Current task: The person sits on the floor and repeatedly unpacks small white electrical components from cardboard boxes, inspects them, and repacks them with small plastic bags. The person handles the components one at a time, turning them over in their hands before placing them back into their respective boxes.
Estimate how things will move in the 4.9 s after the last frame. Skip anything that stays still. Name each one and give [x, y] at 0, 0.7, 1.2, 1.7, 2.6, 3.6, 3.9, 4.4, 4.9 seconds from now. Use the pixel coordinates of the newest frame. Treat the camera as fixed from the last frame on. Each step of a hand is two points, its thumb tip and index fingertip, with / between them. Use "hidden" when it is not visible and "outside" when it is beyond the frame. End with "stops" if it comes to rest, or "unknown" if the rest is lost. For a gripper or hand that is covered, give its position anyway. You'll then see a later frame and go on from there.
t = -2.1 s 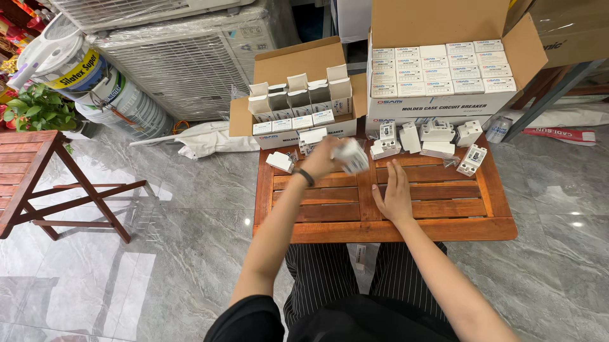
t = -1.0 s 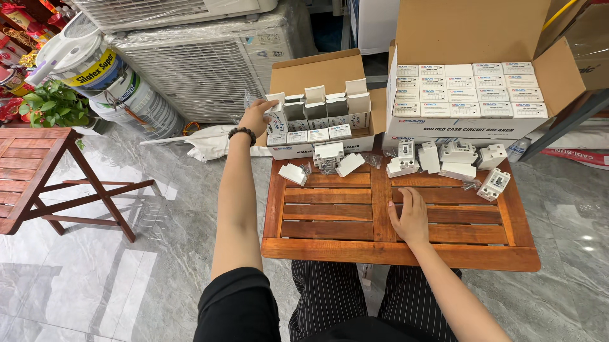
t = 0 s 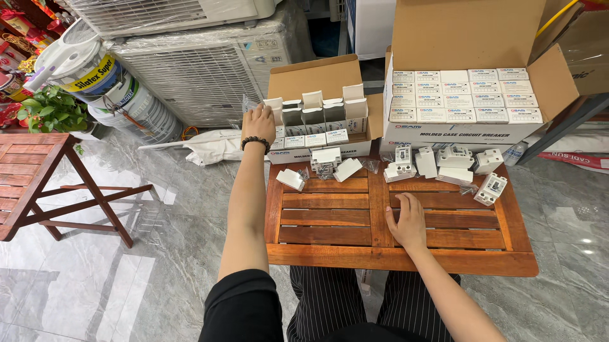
small white box with open flaps: [273, 113] [362, 192] [383, 204] [380, 205] [384, 212] stops
white circuit breaker: [291, 179] [291, 179] [291, 179] [291, 180] [382, 259] [401, 260] [398, 262] [394, 264] [392, 259]
left hand: [270, 121]/[272, 113] [357, 209]/[339, 194] [364, 227]/[366, 223] [303, 188]/[274, 170] [411, 286]/[360, 259] [399, 295]/[372, 277] [403, 285]/[389, 278] [395, 302]/[379, 234] [384, 276]/[379, 249]
right hand: [388, 207]/[396, 195] [398, 209]/[402, 198] [381, 217]/[381, 203] [381, 216]/[388, 197] [381, 276]/[403, 251] [419, 269]/[414, 238] [420, 264]/[405, 227] [414, 249]/[383, 239] [441, 256]/[409, 234]

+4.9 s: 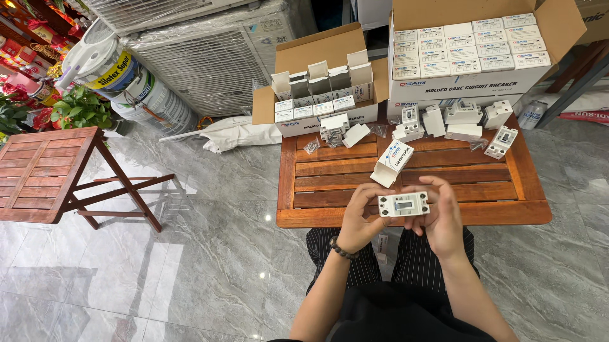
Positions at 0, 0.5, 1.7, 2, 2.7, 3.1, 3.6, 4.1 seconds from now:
white circuit breaker: [403, 204] [407, 206] [398, 208] [408, 207] [399, 203] [396, 203] [398, 202] [391, 215]
left hand: [396, 216]/[389, 192] [399, 214]/[391, 197] [383, 205]/[391, 187] [395, 216]/[396, 185] [385, 213]/[382, 180] [380, 211]/[368, 174] [391, 219]/[373, 181] [401, 229]/[389, 189]
right hand: [451, 192]/[420, 180] [414, 201]/[409, 184] [393, 216]/[401, 192] [393, 207]/[408, 193] [402, 217]/[418, 185] [405, 219]/[415, 192] [422, 207]/[425, 196] [418, 205]/[406, 207]

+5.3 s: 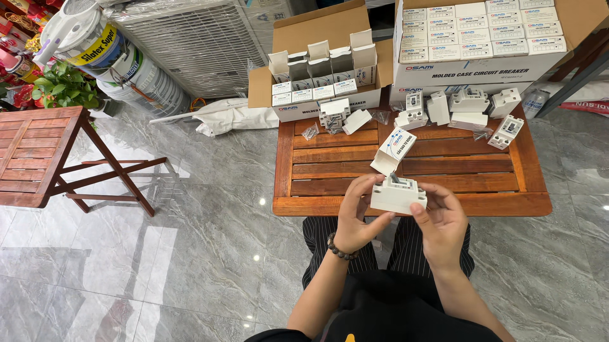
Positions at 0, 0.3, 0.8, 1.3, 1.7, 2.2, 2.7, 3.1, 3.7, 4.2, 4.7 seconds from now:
small white box with open flaps: [396, 147] [396, 147] [396, 147] [396, 147] [396, 147] [396, 147] [396, 147] [396, 147] [386, 148] [384, 167] [384, 178]
white circuit breaker: [398, 196] [401, 195] [395, 193] [399, 196] [402, 199] [395, 201] [390, 200] [380, 193] [366, 190] [352, 176] [349, 176]
left hand: [392, 211]/[374, 178] [390, 214]/[372, 179] [376, 197]/[363, 174] [388, 209]/[374, 177] [401, 216]/[392, 185] [394, 215]/[386, 188] [391, 213]/[379, 182] [379, 206]/[366, 182] [367, 202]/[353, 179] [349, 182]/[338, 167] [343, 183]/[334, 169]
right hand: [412, 204]/[423, 187] [424, 198]/[423, 184] [405, 208]/[414, 186] [424, 198]/[406, 196] [421, 202]/[396, 211] [429, 193]/[398, 194] [414, 197]/[401, 187] [419, 171]/[394, 176] [381, 163]/[382, 141] [378, 179]/[394, 153] [378, 171]/[369, 159]

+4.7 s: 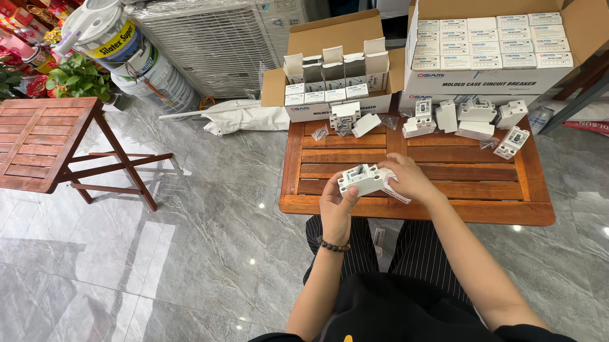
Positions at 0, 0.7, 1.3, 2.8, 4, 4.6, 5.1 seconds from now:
small white box with open flaps: [394, 185] [410, 180] [408, 189] [398, 178] [394, 181] [411, 162] [442, 145]
white circuit breaker: [362, 180] [377, 179] [397, 172] [389, 173] [382, 180] [404, 162] [436, 143]
left hand: [356, 186]/[347, 172] [375, 185]/[363, 169] [400, 174]/[390, 158] [393, 181]/[397, 165] [386, 191]/[390, 179] [382, 193]/[353, 163] [383, 193]/[359, 162]
right hand: [388, 179]/[379, 166] [406, 185]/[412, 174] [397, 186]/[408, 177] [407, 179]/[410, 170] [388, 193]/[395, 184] [409, 175]/[419, 172] [437, 162]/[452, 152]

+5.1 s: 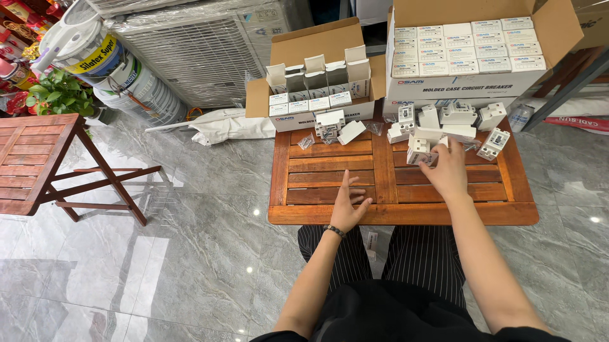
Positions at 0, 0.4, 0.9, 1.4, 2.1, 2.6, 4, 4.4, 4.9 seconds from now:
small clear bag of screws: [375, 127] [375, 127] [377, 129] [375, 165] [387, 193] [382, 205] [375, 196] [382, 205] [381, 214]
left hand: [369, 199]/[344, 169] [370, 198]/[346, 169] [366, 196]/[348, 169] [366, 196]/[357, 175] [376, 193]/[376, 193] [374, 202]/[371, 189] [377, 207]/[378, 202] [371, 205]/[367, 189] [375, 205]/[380, 209]
right hand: [421, 166]/[435, 155] [373, 150]/[371, 141] [372, 148]/[371, 133] [377, 171]/[377, 161] [394, 199]/[394, 190] [391, 208]/[388, 205] [384, 208]/[379, 199] [391, 206]/[388, 198] [390, 211]/[392, 208]

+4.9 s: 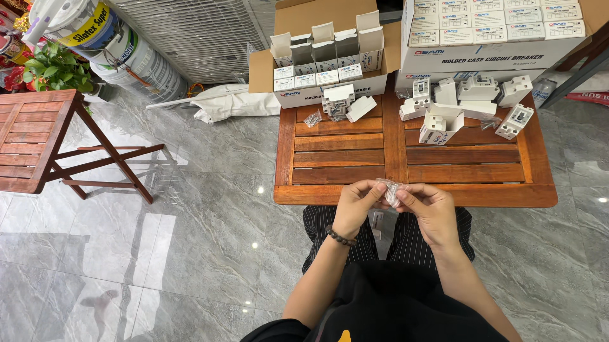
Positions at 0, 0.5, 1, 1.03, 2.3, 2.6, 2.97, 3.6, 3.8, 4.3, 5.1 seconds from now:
small white box with open flaps: [441, 126] [441, 126] [441, 126] [441, 126] [441, 126] [441, 126] [441, 126] [441, 126] [441, 126] [439, 124] [387, 169]
white circuit breaker: [434, 123] [434, 123] [434, 123] [434, 123] [434, 123] [434, 123] [434, 123] [434, 123] [434, 123] [431, 122] [379, 167]
small clear bag of screws: [390, 193] [390, 189] [385, 178] [385, 178] [394, 185] [394, 182] [397, 181] [395, 183] [386, 180] [385, 181] [383, 173]
left hand: [383, 184]/[388, 188] [383, 185]/[378, 182] [396, 193]/[399, 191] [398, 194]/[400, 192] [389, 186]/[383, 181] [392, 185]/[385, 183] [390, 186]/[387, 183] [393, 186]/[391, 180] [382, 183]/[378, 181] [381, 184]/[376, 184] [381, 180]/[377, 176]
right hand: [399, 190]/[401, 187] [397, 191]/[407, 183] [400, 185]/[389, 179] [400, 185]/[391, 179] [405, 181]/[400, 179] [389, 188]/[393, 175] [394, 187]/[399, 176] [394, 189]/[399, 179] [428, 163]/[426, 160] [450, 128]/[452, 119] [401, 173]/[399, 161]

